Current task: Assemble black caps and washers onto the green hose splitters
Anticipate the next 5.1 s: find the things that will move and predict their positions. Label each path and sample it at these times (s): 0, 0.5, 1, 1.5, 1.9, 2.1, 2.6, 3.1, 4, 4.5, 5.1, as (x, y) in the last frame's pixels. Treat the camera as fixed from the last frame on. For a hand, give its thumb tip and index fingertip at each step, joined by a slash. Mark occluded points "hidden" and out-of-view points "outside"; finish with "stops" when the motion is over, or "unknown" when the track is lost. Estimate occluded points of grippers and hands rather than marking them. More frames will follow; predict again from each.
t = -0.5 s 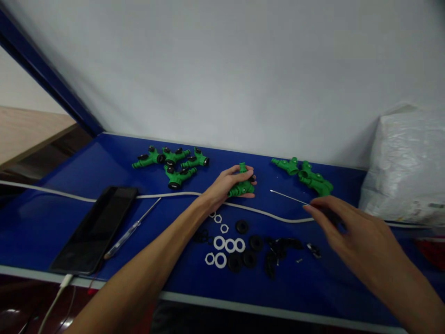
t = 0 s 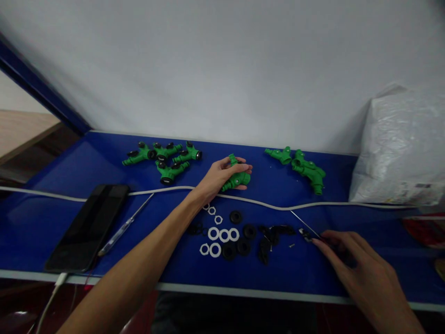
red-handled screwdriver: (323, 241) (301, 235) stops
black valve knob: (306, 235) (306, 235) (314, 227) (278, 205) (266, 195) (268, 194) (246, 186) (245, 184) (243, 183) hidden hidden
left hand: (249, 165)/(247, 162) (245, 162)/(249, 162) (237, 157)/(247, 162) (238, 158)/(252, 163) (238, 160)/(252, 163) (239, 159)/(253, 164) (244, 158)/(255, 163) (245, 159)/(254, 161) (245, 158)/(254, 164) (251, 175)/(250, 163) (252, 176)/(250, 164)
right hand: (320, 244)/(320, 236) (312, 247)/(310, 233) (313, 232)/(309, 225) (278, 204)/(267, 204) (270, 195)/(258, 189) (271, 194)/(260, 189) (250, 186)/(250, 178) (243, 189)/(248, 181) (241, 187)/(240, 182) (294, 228)/(289, 223) (304, 258)/(284, 250)

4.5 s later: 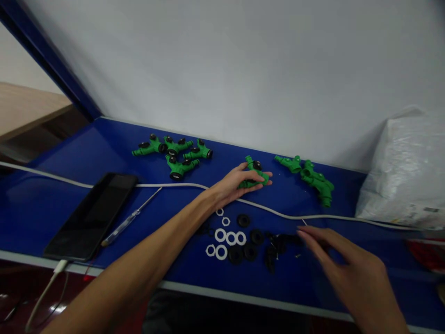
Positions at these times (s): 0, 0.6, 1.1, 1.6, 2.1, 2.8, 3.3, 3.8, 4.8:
green hose splitter: (254, 175) (253, 178) (255, 179) (256, 182) (255, 183) (256, 185) stops
red-handled screwdriver: (307, 225) (307, 225) (307, 225) (307, 225) (307, 225) (307, 225) (355, 249) (340, 237) (300, 204)
small metal screw: (298, 256) (296, 258) (302, 250) (265, 186) (258, 191) hidden hidden hidden hidden
left hand: (265, 180)/(264, 168) (265, 181)/(264, 169) (258, 164)/(265, 168) (258, 167)/(268, 173) (261, 168)/(269, 174) (260, 165)/(268, 175) (262, 165)/(268, 176) (261, 167)/(271, 175) (261, 169)/(271, 177)
right hand: (306, 239)/(299, 233) (314, 270)/(291, 260) (301, 250)/(303, 250) (263, 188)/(265, 189) (259, 191)/(261, 192) (336, 258)/(330, 245) (352, 264)/(347, 253) unknown

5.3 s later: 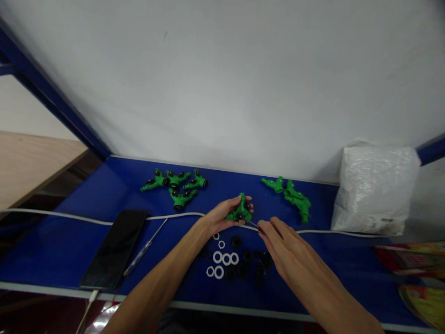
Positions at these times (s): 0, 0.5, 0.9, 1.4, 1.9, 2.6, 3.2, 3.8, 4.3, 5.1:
right hand: (278, 245)/(256, 226) (287, 238)/(260, 227) (282, 246)/(255, 227) (273, 235)/(258, 226) (275, 234)/(258, 230) (270, 233)/(255, 231) (278, 248)/(252, 231) (280, 257)/(253, 236) (259, 240)/(254, 228) (281, 246)/(262, 229)

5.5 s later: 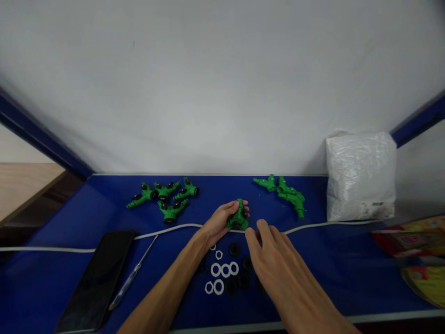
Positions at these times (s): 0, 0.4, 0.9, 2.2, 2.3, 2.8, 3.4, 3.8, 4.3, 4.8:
red-handled screwdriver: (248, 233) (251, 237) (249, 233) (250, 237) (251, 238) (256, 239) (257, 237) (254, 237) (255, 240) (307, 257)
right hand: (271, 252)/(249, 234) (267, 248)/(253, 244) (275, 258)/(249, 231) (268, 256)/(250, 247) (266, 253)/(251, 246) (263, 250)/(252, 237) (267, 247)/(259, 249) (276, 259)/(251, 233) (266, 250)/(250, 240) (297, 253)/(299, 256)

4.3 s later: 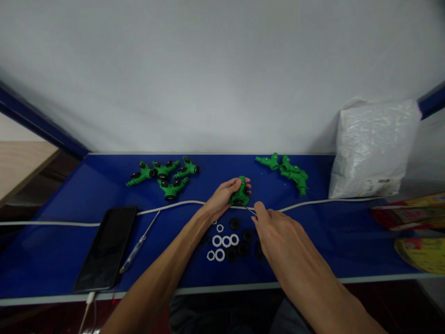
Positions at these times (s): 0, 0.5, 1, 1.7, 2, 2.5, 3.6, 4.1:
green hose splitter: (240, 194) (240, 195) (242, 196) (253, 202) (242, 202) (232, 198) (244, 202) (246, 203)
red-handled screwdriver: (256, 214) (307, 229) (296, 236) (305, 242) stops
black rubber O-ring: hidden hidden hidden hidden (191, 224) (208, 198) (246, 180) (249, 180)
left hand: (245, 179)/(249, 182) (244, 177)/(250, 179) (246, 178)/(251, 180) (226, 196)/(229, 198) (193, 225)/(192, 218) (211, 198)/(207, 199) (248, 178)/(249, 184) (251, 179)/(251, 180)
right hand: (266, 223)/(250, 214) (296, 226)/(298, 228) (298, 234)/(298, 230) (245, 209)/(247, 204) (242, 198)/(238, 201) (230, 195)/(226, 191) (249, 183)/(236, 181) (248, 181)/(235, 186)

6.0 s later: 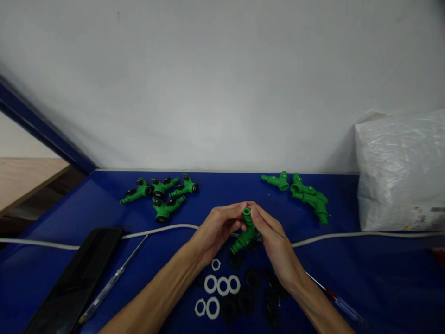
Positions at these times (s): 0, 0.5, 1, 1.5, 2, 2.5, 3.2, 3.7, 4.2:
green hose splitter: (248, 234) (263, 213) (254, 206) (251, 211) (251, 219) (252, 219) (250, 220) (251, 219) (255, 216)
black rubber O-ring: hidden hidden hidden (186, 263) (245, 199) (249, 202) stops
left hand: (249, 205)/(255, 209) (256, 214)/(259, 203) (240, 203)/(243, 198) (183, 268)/(184, 261) (247, 198)/(240, 198) (251, 204)/(253, 203) (249, 204)/(252, 199) (251, 210)/(250, 201) (246, 204)/(247, 202)
right hand: (250, 207)/(236, 207) (274, 193)/(267, 199) (243, 214)/(242, 203) (239, 218)/(240, 210) (243, 212)/(236, 204) (253, 205)/(239, 208) (252, 205)/(241, 212) (251, 206)/(243, 210) (249, 206)/(242, 207)

